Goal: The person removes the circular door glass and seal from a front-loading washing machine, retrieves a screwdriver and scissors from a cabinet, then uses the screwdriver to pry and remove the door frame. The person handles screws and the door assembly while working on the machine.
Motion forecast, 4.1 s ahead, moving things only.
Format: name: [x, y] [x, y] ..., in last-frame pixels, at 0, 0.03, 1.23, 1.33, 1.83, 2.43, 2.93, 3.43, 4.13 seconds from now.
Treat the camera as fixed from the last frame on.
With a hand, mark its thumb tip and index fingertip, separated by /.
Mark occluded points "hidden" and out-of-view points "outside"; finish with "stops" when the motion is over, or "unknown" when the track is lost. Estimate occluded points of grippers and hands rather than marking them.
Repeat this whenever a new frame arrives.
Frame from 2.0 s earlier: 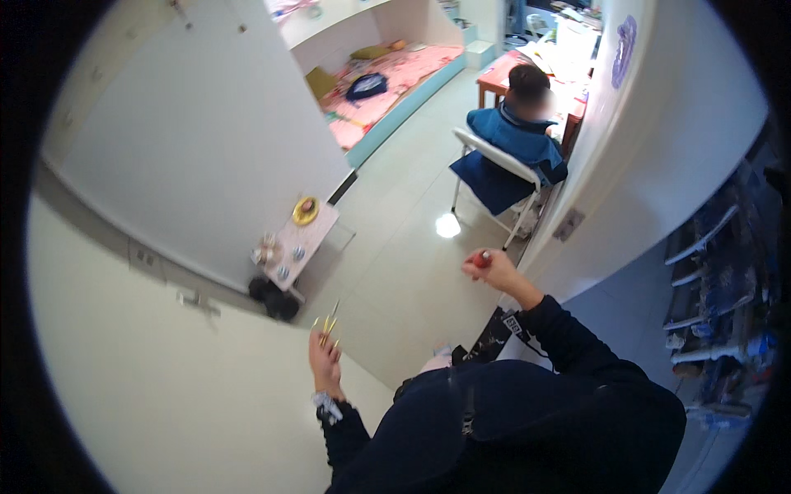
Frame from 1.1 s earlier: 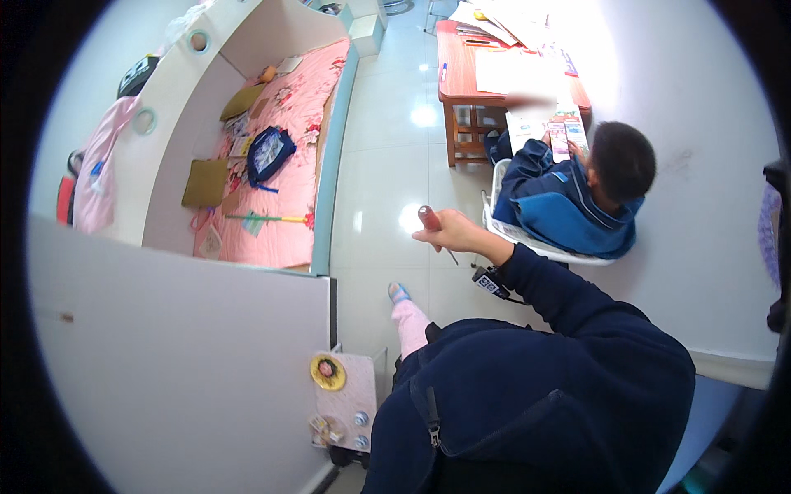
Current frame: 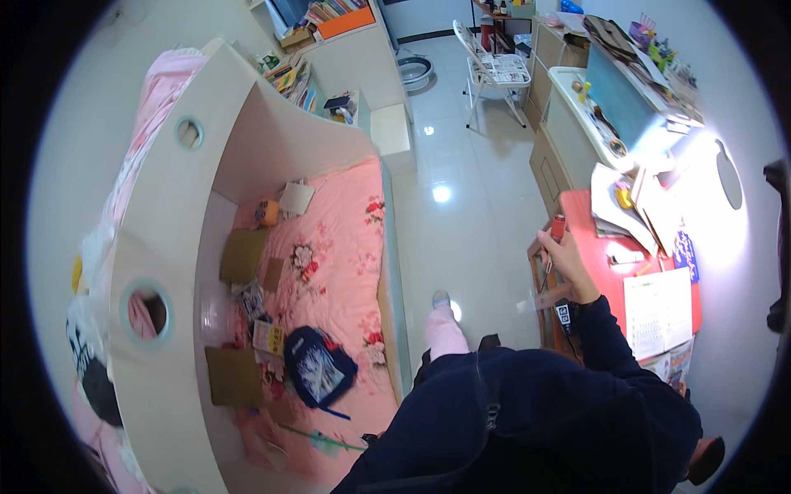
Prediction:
red-handled screwdriver: [555, 235] [549, 224] outside outside outside outside outside outside [375, 4]
gold scissors: hidden hidden [376, 66] [387, 47] [414, 36] hidden hidden [391, 45] [387, 16]
left hand: [381, 419]/[388, 424] [378, 412]/[385, 417] [373, 59]/[376, 65] [386, 42]/[388, 49] [413, 31]/[414, 35] [389, 51]/[391, 54] [394, 58]/[397, 57] [389, 45]/[394, 45] [383, 16]/[387, 17]
right hand: [545, 240]/[549, 258] [535, 224]/[540, 244] outside outside outside outside outside outside [379, 3]/[379, 5]

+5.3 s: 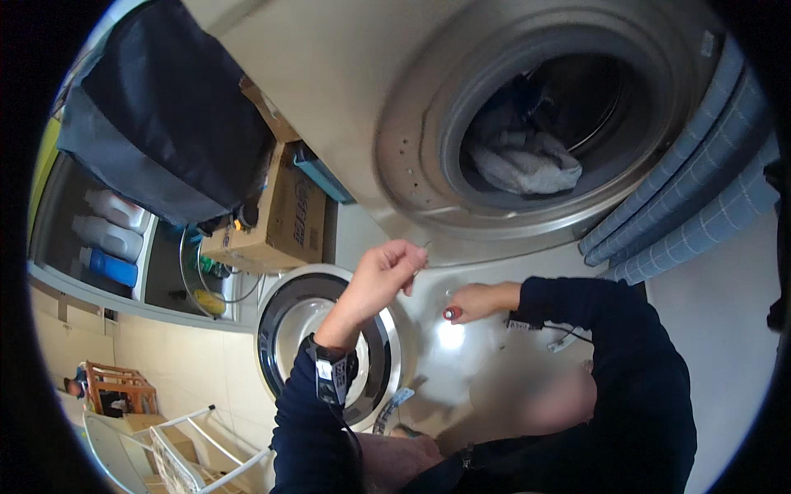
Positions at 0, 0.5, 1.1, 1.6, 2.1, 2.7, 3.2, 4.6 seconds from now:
red-handled screwdriver: [452, 312] [521, 236] [473, 227] [468, 221] [453, 235] [479, 247] [486, 231] [518, 271]
gold scissors: [420, 253] [371, 246] [403, 226] [398, 226] [398, 226] [402, 229] [413, 252] [413, 280]
left hand: [424, 251]/[426, 267] [347, 224]/[367, 233] [375, 215]/[393, 221] [374, 214]/[390, 222] [376, 212]/[391, 220] [381, 215]/[396, 223] [395, 210]/[405, 229] [407, 242]/[412, 249]
right hand: [457, 325]/[459, 317] [499, 240]/[491, 201] [463, 218]/[447, 198] [456, 215]/[443, 192] [441, 225]/[430, 203] [465, 234]/[457, 215] [461, 221]/[450, 201] [498, 264]/[496, 261]

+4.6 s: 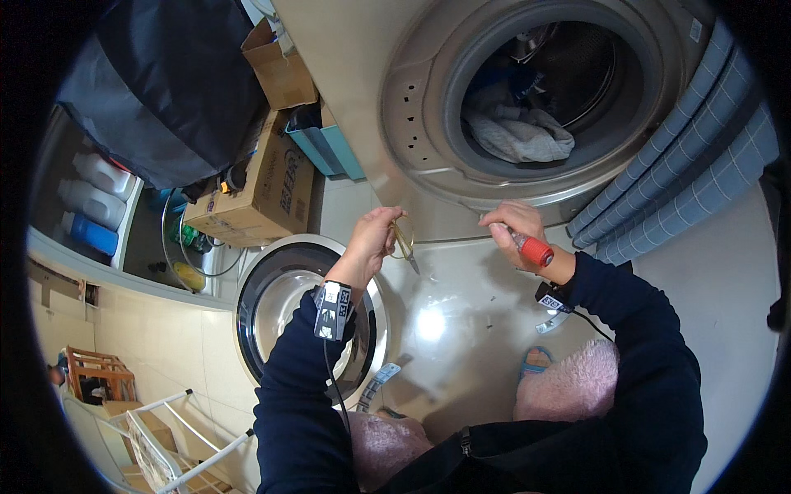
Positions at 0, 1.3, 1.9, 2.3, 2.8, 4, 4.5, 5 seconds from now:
red-handled screwdriver: [514, 236] [482, 284] [481, 286] [481, 288] [479, 295] [472, 275] [478, 268] [478, 268]
blue checked curtain: [692, 154] [692, 154] [692, 154] [692, 154] [692, 154] [692, 154] [719, 161] [738, 162]
left hand: [399, 207]/[404, 215] [386, 212]/[392, 217] [386, 210]/[388, 217] [385, 207]/[383, 216] [389, 207]/[383, 216] [373, 216]/[376, 211] [399, 210]/[390, 196] [391, 195]/[370, 174]
right hand: [495, 228]/[492, 225] [464, 288]/[469, 284] [465, 289]/[471, 285] [466, 290]/[469, 286] [467, 299]/[475, 297] [491, 270]/[484, 262] [664, 188]/[685, 186] [677, 157]/[668, 148]

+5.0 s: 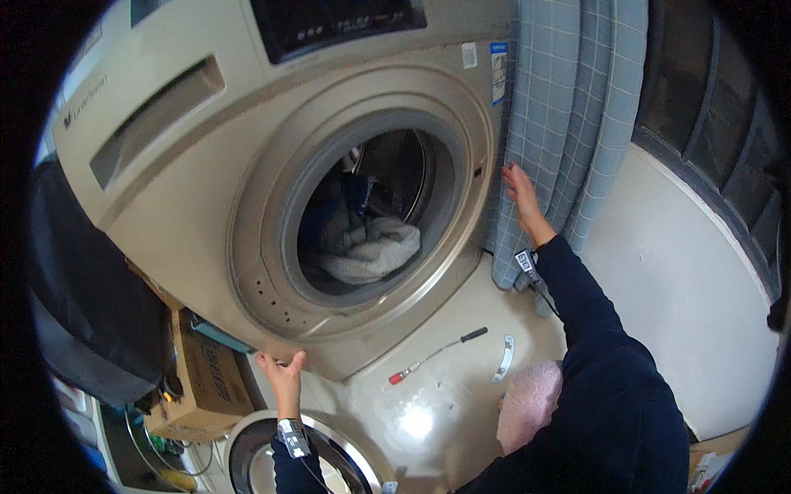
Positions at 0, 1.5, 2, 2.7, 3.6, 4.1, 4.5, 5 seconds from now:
blue checked curtain: [569, 136] [522, 186] stops
right hand: [519, 168]/[509, 164] [443, 330]/[443, 333] [437, 337]/[437, 342] [438, 344]/[438, 348] [436, 348]/[438, 351] [438, 351]/[440, 354] stops

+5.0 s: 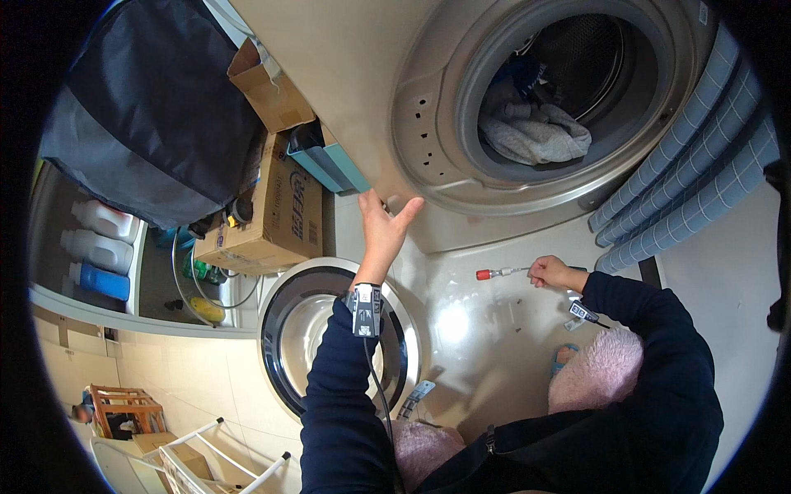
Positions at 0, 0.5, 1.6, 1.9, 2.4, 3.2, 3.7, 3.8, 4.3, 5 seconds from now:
gold scissors: hidden hidden hidden hidden [406, 265] [433, 283] [498, 269] [511, 266] [571, 251] [578, 255]
left hand: [422, 202]/[388, 182] [423, 202]/[389, 181] [423, 202]/[389, 184] [422, 203]/[389, 183] [415, 245]/[397, 252] [447, 266]/[439, 278] [532, 258]/[541, 257] [546, 267]/[552, 270] [501, 210]/[465, 217] [472, 198]/[406, 206]
right hand: [530, 272]/[530, 276] [529, 278]/[531, 283] [529, 283]/[530, 287] [529, 283]/[531, 288] [531, 290]/[533, 294] [521, 298]/[522, 301] [518, 232]/[513, 253] [527, 241]/[524, 255] [561, 240]/[567, 249] [571, 255]/[581, 260]

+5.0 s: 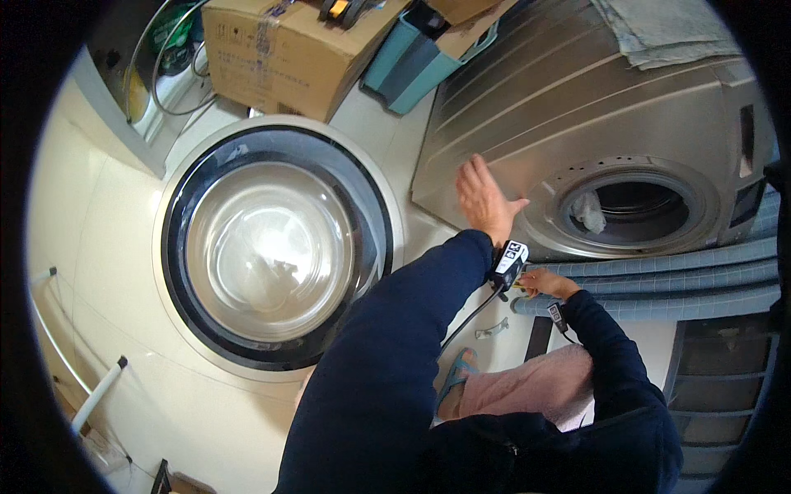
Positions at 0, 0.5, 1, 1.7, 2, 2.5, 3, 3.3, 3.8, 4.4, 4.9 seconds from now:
gold scissors: [524, 284] [516, 288] [506, 282] [495, 274] [496, 273] [501, 276] [499, 280] [496, 280] [496, 285] [489, 282] [485, 270]
left hand: [524, 198]/[473, 160] [531, 189]/[486, 149] [526, 191]/[486, 160] [505, 181]/[464, 146] [505, 180]/[464, 141] [503, 179]/[464, 147] [504, 182]/[466, 145] [503, 180]/[464, 147] [503, 181]/[470, 146] [506, 185]/[470, 152] [506, 185]/[470, 152]
right hand: [520, 281]/[523, 289] [514, 283]/[520, 292] [485, 290]/[485, 287] [504, 273]/[499, 272] [505, 270]/[499, 271] [509, 269]/[504, 273] [506, 273]/[504, 278] [505, 276]/[502, 279] [507, 279]/[506, 280] [498, 287]/[503, 280] [489, 289]/[487, 286]

